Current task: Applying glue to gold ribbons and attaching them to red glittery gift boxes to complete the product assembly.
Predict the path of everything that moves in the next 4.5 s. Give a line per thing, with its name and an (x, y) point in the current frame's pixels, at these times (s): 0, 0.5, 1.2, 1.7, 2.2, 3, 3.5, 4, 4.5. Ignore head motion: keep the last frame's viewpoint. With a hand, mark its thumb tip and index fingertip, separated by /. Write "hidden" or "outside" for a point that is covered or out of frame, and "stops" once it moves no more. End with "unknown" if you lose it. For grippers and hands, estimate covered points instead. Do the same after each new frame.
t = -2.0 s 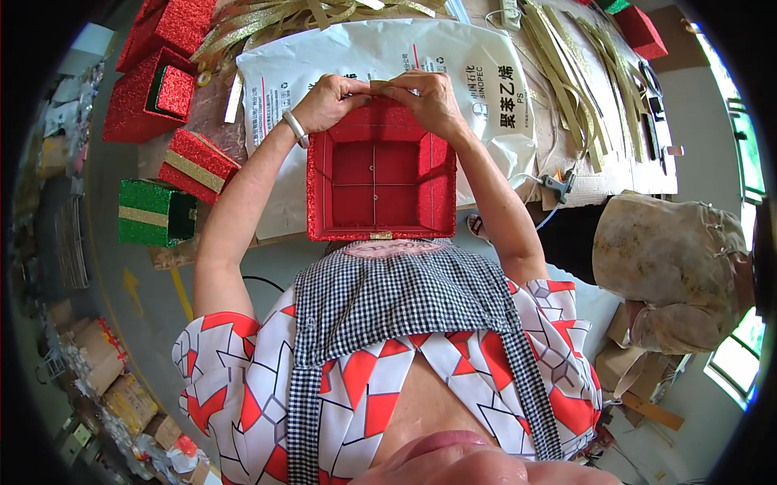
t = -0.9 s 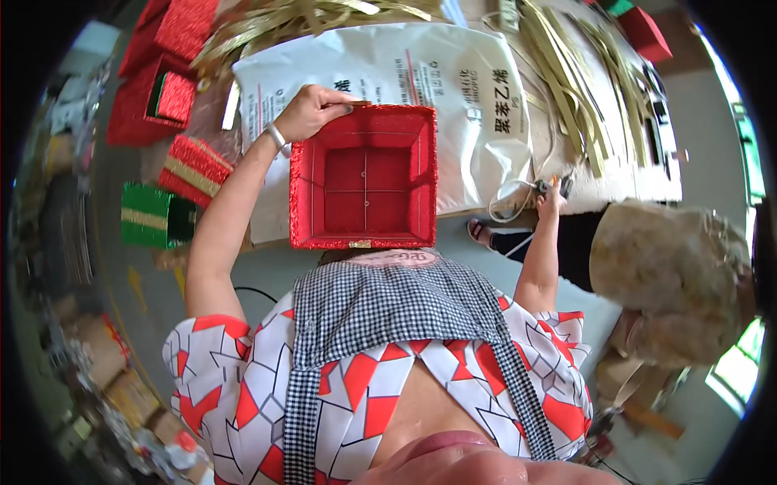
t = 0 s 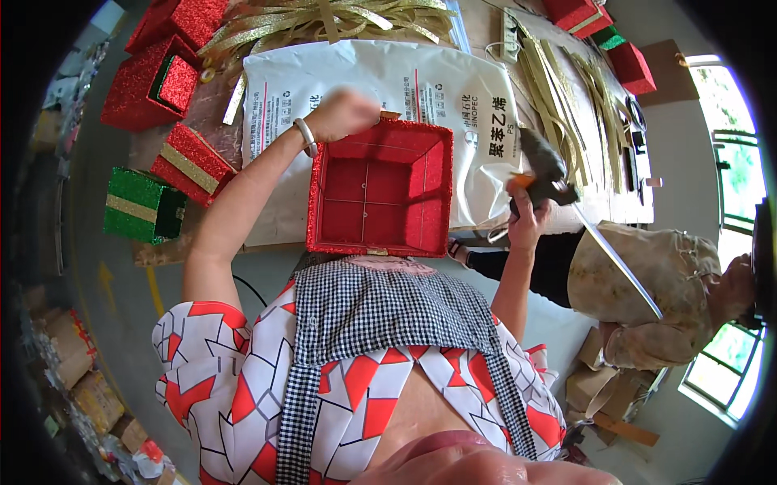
large red glitter gift box: (380, 188) (380, 188) (380, 188) (379, 187) (378, 187) (377, 191) (380, 190) (377, 201) (382, 205)
hot glue gun: (543, 170) (439, 153) (437, 140) (432, 146) (433, 143) (486, 149) (547, 217) hidden hidden
gold glitter ribbon: (390, 115) (391, 115) (392, 110) (390, 110) (389, 109) (383, 111) (391, 122) (387, 135) (389, 146)
left hand: (376, 121)/(387, 114) (377, 121)/(385, 114) (377, 121)/(385, 114) (375, 120)/(383, 114) (376, 119)/(380, 113) (370, 121)/(372, 117) (377, 123)/(388, 117) (371, 131)/(386, 125) (375, 133)/(391, 131)
right hand: (513, 191)/(520, 181) (442, 171)/(449, 158) (440, 159)/(448, 149) (436, 165)/(442, 154) (437, 161)/(443, 147) (469, 167)/(473, 158) (555, 216)/(547, 209) (424, 113)/(413, 111) (392, 135)/(397, 127)

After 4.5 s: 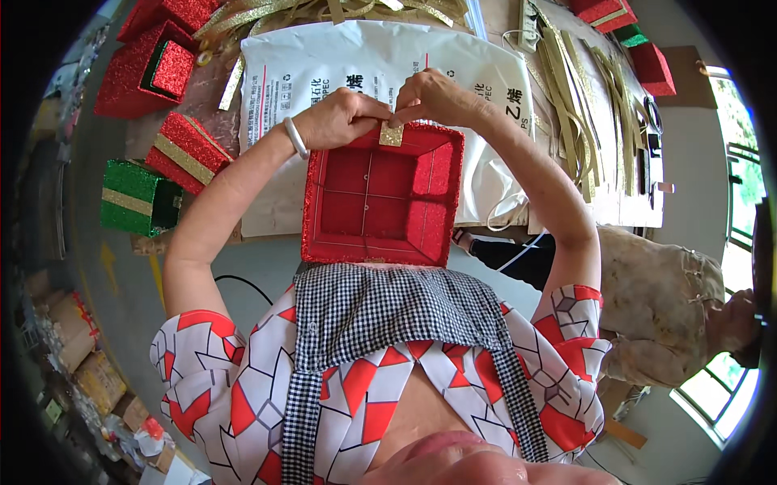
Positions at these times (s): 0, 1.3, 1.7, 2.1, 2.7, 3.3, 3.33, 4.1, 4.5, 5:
large red glitter gift box: (382, 194) (378, 192) (379, 189) (379, 191) (381, 186) (386, 169) (386, 168) (395, 167) (415, 162) (409, 163)
gold glitter ribbon: (391, 133) (388, 115) (387, 112) (390, 116) (391, 111) (398, 98) (398, 97) (406, 89) (424, 86) hidden
left hand: (377, 121)/(393, 118) (382, 116)/(374, 115) (383, 115)/(379, 109) (382, 121)/(376, 116) (383, 113)/(377, 110) (386, 101)/(386, 98) (387, 101)/(385, 99) (399, 94)/(400, 90) (423, 159)/(425, 124) (404, 225)/(398, 224)
right hand: (394, 122)/(399, 114) (394, 119)/(402, 118) (389, 125)/(395, 116) (389, 125)/(398, 120) (391, 120)/(394, 115) (400, 106)/(403, 100) (400, 106)/(404, 100) (410, 97)/(417, 91) (418, 96)/(423, 83) (405, 103)/(414, 103)

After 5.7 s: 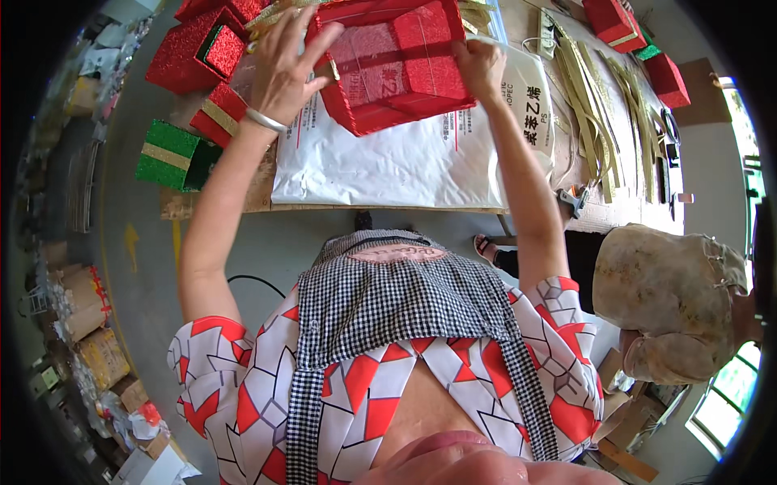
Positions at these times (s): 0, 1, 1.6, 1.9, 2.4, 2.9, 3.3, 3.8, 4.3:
large red glitter gift box: (393, 63) (422, 75) (419, 82) stops
gold glitter ribbon: hidden outside outside hidden outside (591, 406) (493, 347) (506, 342) (502, 379)
left hand: (325, 73)/(339, 26) (363, 146)/(348, 123) (357, 187)/(348, 163) (340, 180)/(333, 156) (282, 111)/(271, 87) (513, 247)/(546, 195) (505, 199)/(512, 189) (481, 229)/(484, 205) (482, 260)/(491, 234)
right hand: (454, 44)/(461, 54) (488, 160)/(490, 148) outside unknown

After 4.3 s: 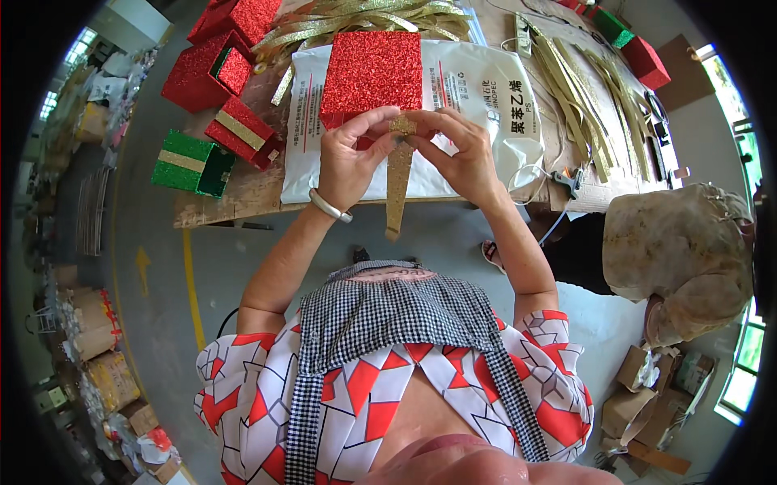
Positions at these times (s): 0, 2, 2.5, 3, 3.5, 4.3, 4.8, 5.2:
hot glue gun: (567, 182) (567, 182) (567, 182) (567, 182) (567, 182) (574, 183) (520, 110) (444, 109)
gold glitter ribbon: (398, 170) (414, 159) (396, 71) (397, 67) (435, 81) (402, 68) (408, 69) (400, 68)
left hand: (399, 137)/(398, 111) (369, 124)/(368, 86) (357, 32)/(365, 29) (374, 48)/(378, 35) (418, 111)/(422, 111) (384, 85)/(388, 104) (393, 91)/(380, 106) (389, 95)/(377, 111)
right hand: (415, 140)/(409, 113) (414, 172)/(407, 179) (430, 127)/(417, 133) (422, 125)/(408, 132) (414, 139)/(421, 127) (573, 176)/(568, 183) (499, 135)/(501, 125) (445, 137)/(454, 129)

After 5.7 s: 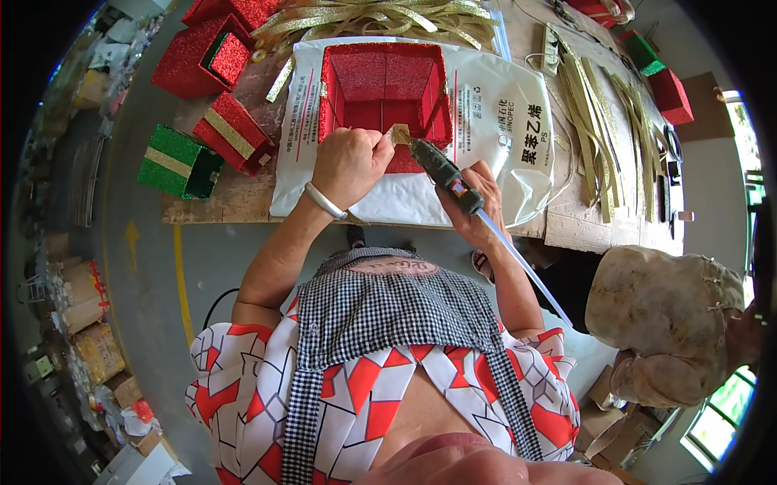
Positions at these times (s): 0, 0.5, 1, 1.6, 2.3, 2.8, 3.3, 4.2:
hot glue gun: (444, 175) (446, 178) (449, 180) (564, 210) (564, 221) stops
gold glitter ribbon: (399, 135) (399, 132) (400, 131) (383, 133) (424, 185) (404, 166) (391, 174) (385, 178)
left hand: (389, 140)/(371, 156) (388, 140)/(370, 156) (389, 136)/(368, 155) (374, 134)/(378, 146) (414, 184)/(418, 172) (360, 168)/(362, 167) (381, 137)/(380, 125) (389, 138)/(388, 131)
right hand: (442, 194)/(455, 189) (442, 197)/(459, 195) (447, 197)/(464, 197) (560, 200)/(555, 196) (453, 194)/(443, 189) (417, 158)/(416, 158) (396, 161)/(397, 165) (393, 155)/(392, 160)

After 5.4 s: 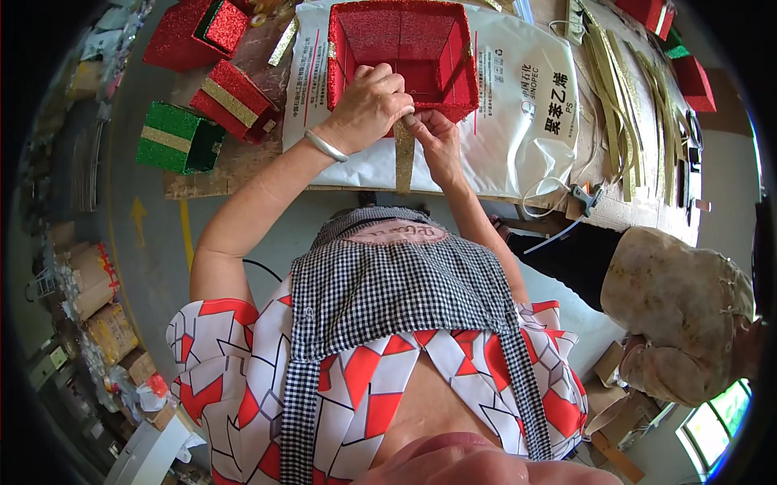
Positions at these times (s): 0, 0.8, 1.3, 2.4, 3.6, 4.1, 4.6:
large red glitter gift box: (401, 63) (410, 100) (416, 99) (415, 99) (425, 74) (418, 74) (422, 80)
gold glitter ribbon: (404, 152) (422, 96) (419, 101) (418, 102) (426, 77) stops
left hand: (407, 111)/(405, 104) (389, 16)/(380, 20) (411, 29)/(410, 31) (410, 30)/(408, 33) (402, 74)/(394, 92) (416, 132)/(416, 152) (418, 141)/(416, 159)
right hand: (408, 118)/(408, 121) (433, 158)/(425, 176) (431, 161)/(416, 179) (432, 157)/(415, 171) (424, 135)/(410, 149) (426, 146)/(427, 156) (423, 15)/(432, 18)

